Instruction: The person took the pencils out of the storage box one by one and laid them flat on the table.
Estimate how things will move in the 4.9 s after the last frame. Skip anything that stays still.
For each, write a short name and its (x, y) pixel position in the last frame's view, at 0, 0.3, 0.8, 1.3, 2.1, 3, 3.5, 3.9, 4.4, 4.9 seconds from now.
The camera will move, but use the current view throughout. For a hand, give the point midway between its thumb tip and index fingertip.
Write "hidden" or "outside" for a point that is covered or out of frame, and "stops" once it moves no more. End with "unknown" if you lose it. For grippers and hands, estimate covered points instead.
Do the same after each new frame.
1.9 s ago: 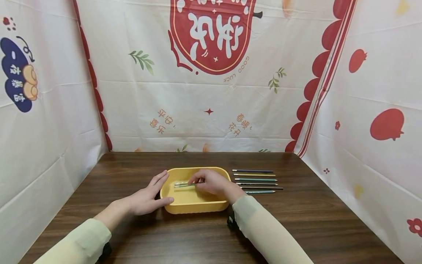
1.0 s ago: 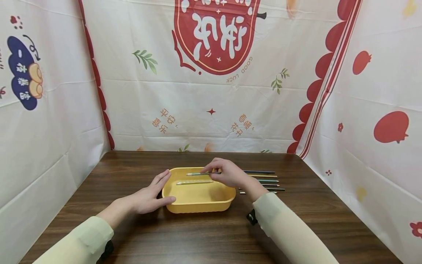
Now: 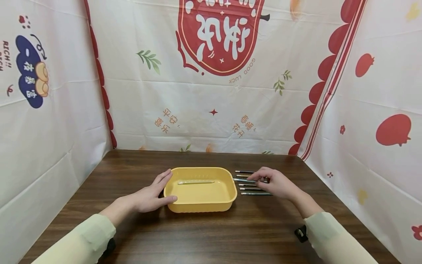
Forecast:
green pencil: (255, 182) (262, 191) (264, 198) stops
right hand: (259, 182) (267, 191) (266, 198) (266, 199) (265, 196) (236, 176) (218, 176) (207, 179) (203, 182) (201, 186)

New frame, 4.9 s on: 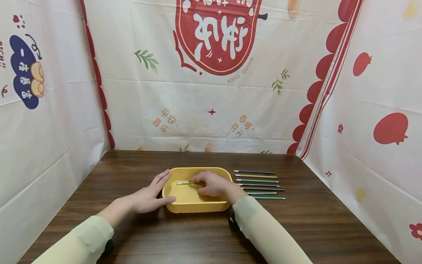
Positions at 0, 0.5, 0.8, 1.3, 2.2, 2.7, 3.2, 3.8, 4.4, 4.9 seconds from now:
yellow pencil: (195, 183) (200, 189) (200, 189) (201, 189) (203, 177) (232, 176) (258, 184) (265, 199) (266, 203) (266, 203)
right hand: (199, 187) (201, 189) (201, 190) (202, 189) (203, 179) (231, 178) (257, 184) (263, 199) (262, 203) (261, 204)

